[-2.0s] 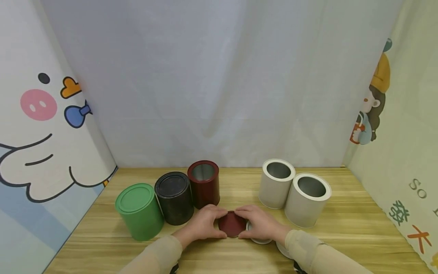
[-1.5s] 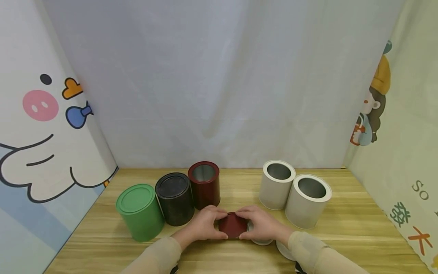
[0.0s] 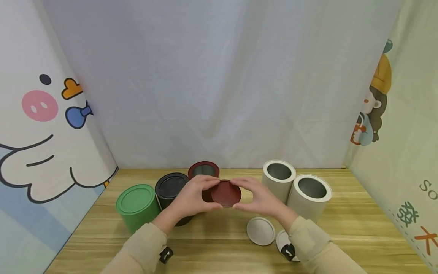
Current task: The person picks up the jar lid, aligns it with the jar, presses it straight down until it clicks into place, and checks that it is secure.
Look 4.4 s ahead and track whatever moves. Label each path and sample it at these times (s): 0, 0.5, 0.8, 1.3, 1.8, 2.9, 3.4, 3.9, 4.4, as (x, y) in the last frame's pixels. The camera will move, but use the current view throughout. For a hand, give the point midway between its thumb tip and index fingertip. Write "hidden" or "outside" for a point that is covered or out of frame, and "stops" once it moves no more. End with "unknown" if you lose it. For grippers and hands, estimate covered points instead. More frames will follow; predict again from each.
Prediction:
dark red round lid: (226, 193) (219, 185) (214, 177) (209, 169) (206, 170) stops
left hand: (218, 190) (212, 182) (207, 176) (202, 169) (200, 169) (199, 170) stops
right hand: (229, 190) (224, 182) (220, 175) (215, 168) (212, 167) (210, 168) (210, 168) (207, 170) (207, 171)

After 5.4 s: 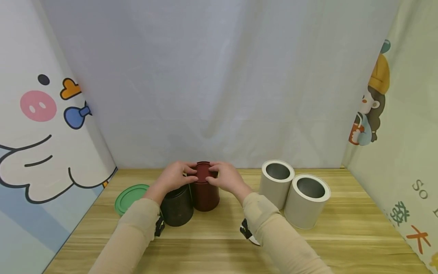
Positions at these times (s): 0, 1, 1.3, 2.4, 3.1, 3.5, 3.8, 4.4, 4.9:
white round lid: (255, 238) (255, 238) (255, 238) (255, 238) (255, 238) (255, 238) (255, 238) (255, 238) (261, 230)
left hand: (196, 173) (196, 174) (196, 174) (200, 173) (219, 181) (234, 196) (243, 210) (250, 220) (250, 223)
right hand: (205, 171) (206, 171) (206, 171) (212, 175) (230, 190) (242, 201) (250, 211) (257, 224) (257, 226)

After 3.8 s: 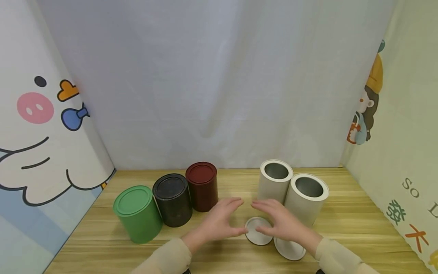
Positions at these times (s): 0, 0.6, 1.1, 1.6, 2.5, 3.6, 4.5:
white round lid: (259, 231) (259, 231) (259, 230) (259, 230) (259, 232) (265, 192) (277, 167)
left hand: (242, 210) (249, 220) (249, 223) (249, 225) (248, 225) (253, 187) (262, 168)
right hand: (249, 211) (256, 223) (256, 226) unknown

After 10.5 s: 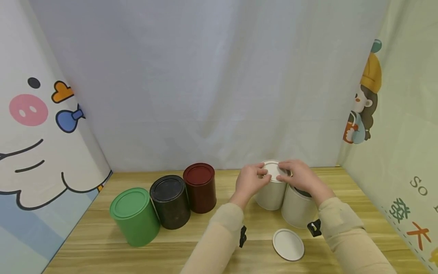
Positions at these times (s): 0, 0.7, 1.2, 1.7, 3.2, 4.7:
left hand: (263, 171) (264, 171) (265, 180) (269, 197) (277, 235) (276, 238)
right hand: (271, 169) (274, 170) (275, 180) (277, 196) (288, 237) (286, 239)

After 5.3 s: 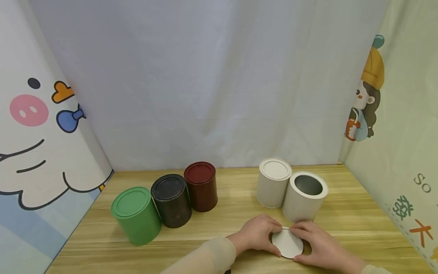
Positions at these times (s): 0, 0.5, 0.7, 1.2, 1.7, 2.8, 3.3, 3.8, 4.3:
white round lid: (287, 242) (286, 241) (287, 237) (287, 230) (288, 221) (296, 201) (301, 193) (305, 186) (309, 183)
left hand: (276, 236) (274, 234) (274, 231) (273, 223) (274, 214) (278, 195) (283, 188) (287, 182) (292, 180)
right hand: (283, 238) (282, 236) (283, 234) (283, 227) (285, 219) (294, 200) (298, 193) (304, 186) (307, 182)

